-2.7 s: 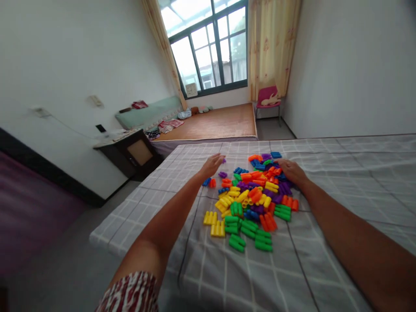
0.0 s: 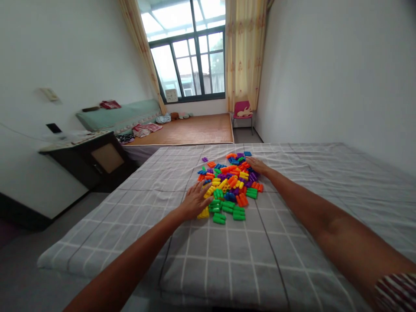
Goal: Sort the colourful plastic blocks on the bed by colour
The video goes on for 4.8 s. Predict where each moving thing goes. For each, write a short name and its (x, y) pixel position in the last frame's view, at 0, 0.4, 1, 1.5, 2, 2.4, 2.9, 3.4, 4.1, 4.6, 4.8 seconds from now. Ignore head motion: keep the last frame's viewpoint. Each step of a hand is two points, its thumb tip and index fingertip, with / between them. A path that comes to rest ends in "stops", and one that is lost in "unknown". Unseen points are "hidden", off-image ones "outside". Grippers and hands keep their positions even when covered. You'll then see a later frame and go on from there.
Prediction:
orange block: hidden hidden hidden hidden hidden hidden hidden (274, 179) (290, 164) (284, 162) (283, 161)
pile of colourful blocks: (228, 185) (239, 191) (239, 196) (240, 198) (240, 198) (244, 197) stops
left hand: (215, 200)/(216, 186) (250, 198)/(257, 188) (218, 161)/(221, 164) (219, 160)/(218, 159) (228, 160)/(227, 163) (229, 174)/(231, 173) (226, 171)/(227, 169) stops
right hand: (244, 162)/(241, 161) (250, 163)/(249, 168) (228, 159)/(229, 158) (256, 166)/(252, 168) (267, 171)/(263, 170) (264, 178)/(259, 179) (264, 192)/(260, 182) (275, 176)/(270, 173) (290, 164)/(289, 163) (284, 164)/(280, 157) (285, 163)/(280, 155)

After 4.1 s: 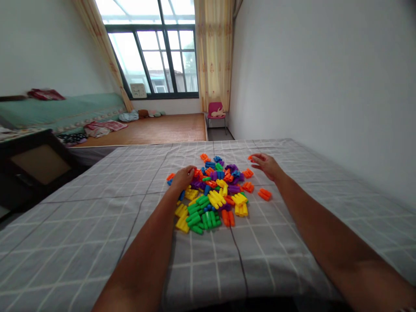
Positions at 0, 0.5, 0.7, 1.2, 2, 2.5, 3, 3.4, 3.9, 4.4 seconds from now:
orange block: (248, 173) (248, 173) (248, 173) (248, 173) (248, 173) (251, 168) (264, 164) stops
purple block: hidden hidden hidden hidden hidden hidden hidden hidden (237, 164) (274, 152)
left hand: (194, 170)/(197, 169) (193, 170)/(197, 169) (193, 170)/(196, 169) (193, 170)/(197, 169) (193, 170)/(196, 169) (193, 170)/(196, 169) (189, 170)/(193, 164) (221, 178)/(225, 175) (205, 172)/(208, 165) (200, 171)/(202, 171)
right hand: (252, 158)/(252, 158) (249, 159)/(246, 153) (250, 159)/(246, 151) (249, 161)/(247, 157) (254, 166)/(252, 161) (253, 171)/(249, 166) (265, 158)/(263, 155) (231, 166)/(227, 163) (235, 172)/(230, 163) (269, 156)/(267, 151)

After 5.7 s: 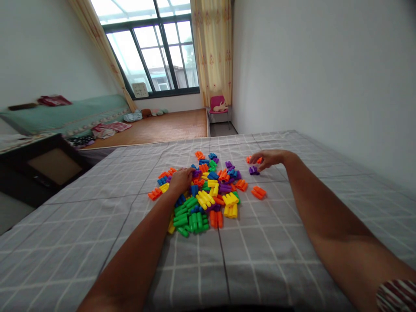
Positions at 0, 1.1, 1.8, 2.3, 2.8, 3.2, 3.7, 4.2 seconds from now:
purple block: (254, 171) hidden (278, 159) stops
yellow block: hidden hidden hidden hidden (209, 176) (207, 167) (256, 167) (255, 174)
left hand: (192, 173)/(195, 171) (195, 172)/(196, 173) (192, 170)/(194, 170) (199, 182)/(202, 177) (205, 173)/(207, 174) stops

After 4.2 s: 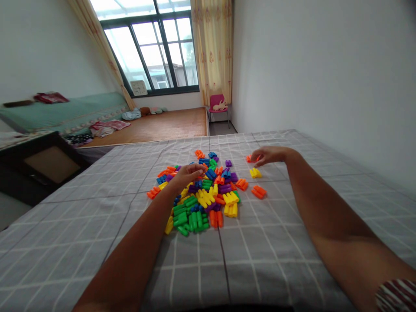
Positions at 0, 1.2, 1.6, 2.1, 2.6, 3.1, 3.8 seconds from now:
blue block: hidden hidden hidden hidden (208, 168) (264, 162) (267, 169)
left hand: (205, 171)/(206, 171) (201, 170)/(202, 169) (196, 167)/(196, 167) (192, 170)/(196, 168) (195, 176)/(199, 173) (194, 175)/(197, 172) (193, 174)/(196, 172)
right hand: (257, 167)/(254, 163) (258, 160)/(257, 155) (249, 155)/(248, 150) (220, 171)/(220, 173) (208, 175)/(209, 170) (262, 158)/(265, 161) (263, 176)/(260, 166)

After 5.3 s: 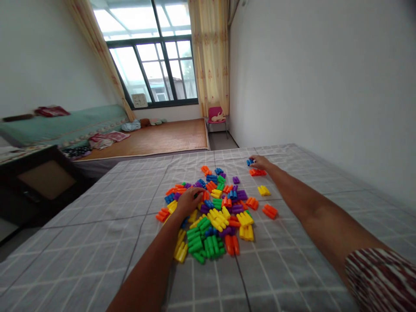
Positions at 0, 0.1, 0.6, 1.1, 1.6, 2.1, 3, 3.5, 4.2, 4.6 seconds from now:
blue block: hidden hidden hidden hidden hidden (214, 181) (262, 159) (257, 162) stops
pile of colourful blocks: (211, 214) (211, 214) (211, 214) (211, 211) (209, 205) (206, 199) stops
left hand: (202, 194)/(205, 191) (202, 194)/(205, 191) (206, 196)/(208, 190) (203, 182)/(205, 179) (223, 259)/(234, 243) (212, 186)/(211, 185) (211, 202)/(214, 202) (211, 201)/(214, 201) (210, 201)/(214, 201) (201, 197)/(207, 197)
right hand: (251, 167)/(248, 161) (251, 167)/(248, 161) (249, 166)/(244, 161) (224, 237)/(208, 220) (214, 179)/(213, 177) (214, 185)/(214, 180) (260, 163)/(259, 158) (255, 165)/(255, 161) (238, 168)/(235, 165) (223, 199)/(218, 198)

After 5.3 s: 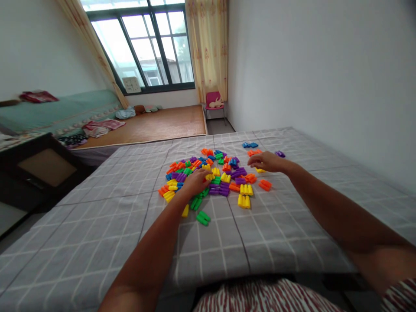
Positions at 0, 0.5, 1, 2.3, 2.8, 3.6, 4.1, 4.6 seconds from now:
orange block: (265, 185) (265, 185) (265, 185) (265, 185) (266, 184) (266, 151) stops
purple block: (280, 154) (280, 154) (280, 154) (287, 153) stops
left hand: (210, 181)/(214, 174) (209, 179)/(212, 172) (210, 178)/(212, 172) (210, 178)/(212, 173) (210, 178)/(212, 173) (209, 178)/(213, 173) (208, 177)/(210, 172) (197, 173)/(204, 168)
right hand: (254, 165)/(250, 166) (257, 166)/(255, 165) (258, 166)/(255, 164) (280, 153)/(282, 148) (265, 187)/(260, 180) (266, 149)/(266, 150) (263, 145)/(262, 145) (235, 169)/(230, 170)

